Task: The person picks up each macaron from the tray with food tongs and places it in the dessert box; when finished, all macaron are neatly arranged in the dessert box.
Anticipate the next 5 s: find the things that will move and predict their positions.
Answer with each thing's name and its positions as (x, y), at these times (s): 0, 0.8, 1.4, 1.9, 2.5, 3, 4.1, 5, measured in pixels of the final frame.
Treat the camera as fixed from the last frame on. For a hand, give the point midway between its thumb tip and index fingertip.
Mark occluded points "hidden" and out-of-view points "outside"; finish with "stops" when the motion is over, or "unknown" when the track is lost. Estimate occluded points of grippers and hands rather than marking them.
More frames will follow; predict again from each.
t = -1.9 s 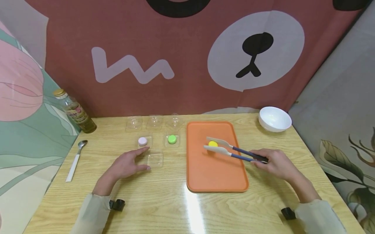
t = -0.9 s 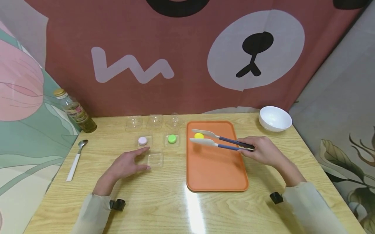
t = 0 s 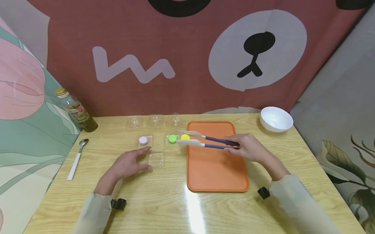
blue food tongs with white tips: (217, 143) (207, 144) (198, 149) (193, 154) (191, 154) stops
yellow macaron: (185, 138) (174, 139) (165, 147) (163, 154) (162, 156) (159, 156) (160, 157) (160, 160)
right hand: (226, 145) (214, 146) (206, 150) (201, 154) (199, 155) stops

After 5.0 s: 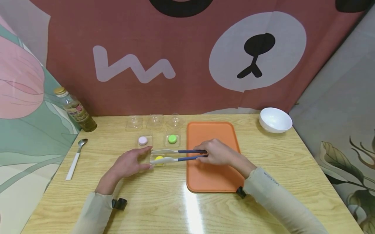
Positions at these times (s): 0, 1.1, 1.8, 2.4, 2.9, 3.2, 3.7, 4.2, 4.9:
blue food tongs with white tips: (189, 155) (192, 151) (210, 138) (229, 133) (243, 133) (251, 133) (257, 138) (258, 140) (258, 140)
right hand: (197, 157) (200, 152) (217, 141) (236, 138) (251, 138) (260, 139) (264, 144) (266, 146) (266, 147)

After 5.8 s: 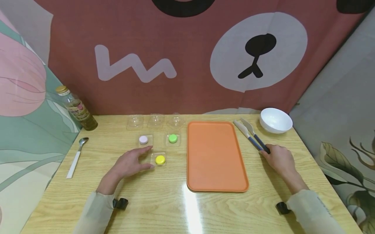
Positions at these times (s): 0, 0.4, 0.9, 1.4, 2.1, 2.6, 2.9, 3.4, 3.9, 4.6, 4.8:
right hand: (264, 151) (264, 150) (264, 150) (260, 131) (227, 115) (207, 114) (197, 116) (191, 114) (189, 115) (184, 117) (183, 118)

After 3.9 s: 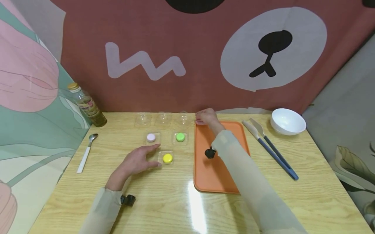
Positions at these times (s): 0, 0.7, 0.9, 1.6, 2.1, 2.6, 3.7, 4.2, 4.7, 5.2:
clear plastic dome lid: (184, 119) (184, 119) (184, 119) (184, 119) (185, 115) (180, 119) (179, 138) (177, 143) stops
right hand: (197, 114) (192, 116) (191, 116) (192, 116) (193, 112) (189, 115) (185, 134) (184, 139) (184, 141) (183, 142)

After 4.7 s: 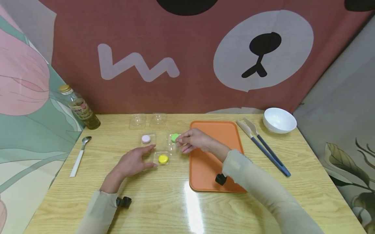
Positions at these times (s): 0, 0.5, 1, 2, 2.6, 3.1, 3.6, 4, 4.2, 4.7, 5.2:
clear plastic dome lid: (172, 144) (171, 144) (172, 144) (169, 144) (167, 144) (166, 141) stops
left hand: (157, 156) (157, 155) (152, 155) (165, 142) (166, 144) (166, 139) (167, 140) (167, 142) (165, 140) (157, 129) (161, 133)
right hand: (179, 141) (178, 142) (178, 142) (176, 141) (175, 139) (174, 136) (172, 134) (171, 134) (171, 133) (175, 129) (171, 131)

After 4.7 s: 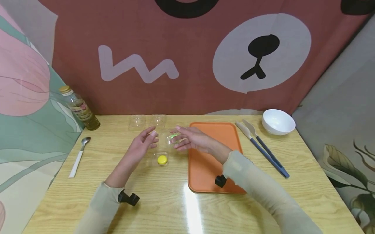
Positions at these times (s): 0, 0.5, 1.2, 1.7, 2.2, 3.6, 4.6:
clear plastic dome lid: (165, 140) (164, 140) (164, 140) (165, 144) (165, 147) (160, 156) (159, 157)
left hand: (156, 130) (161, 134) (163, 139) (163, 142) (161, 146) (155, 155) (155, 157)
right hand: (174, 130) (170, 132) (169, 137) (170, 141) (170, 146) (163, 154) (164, 157)

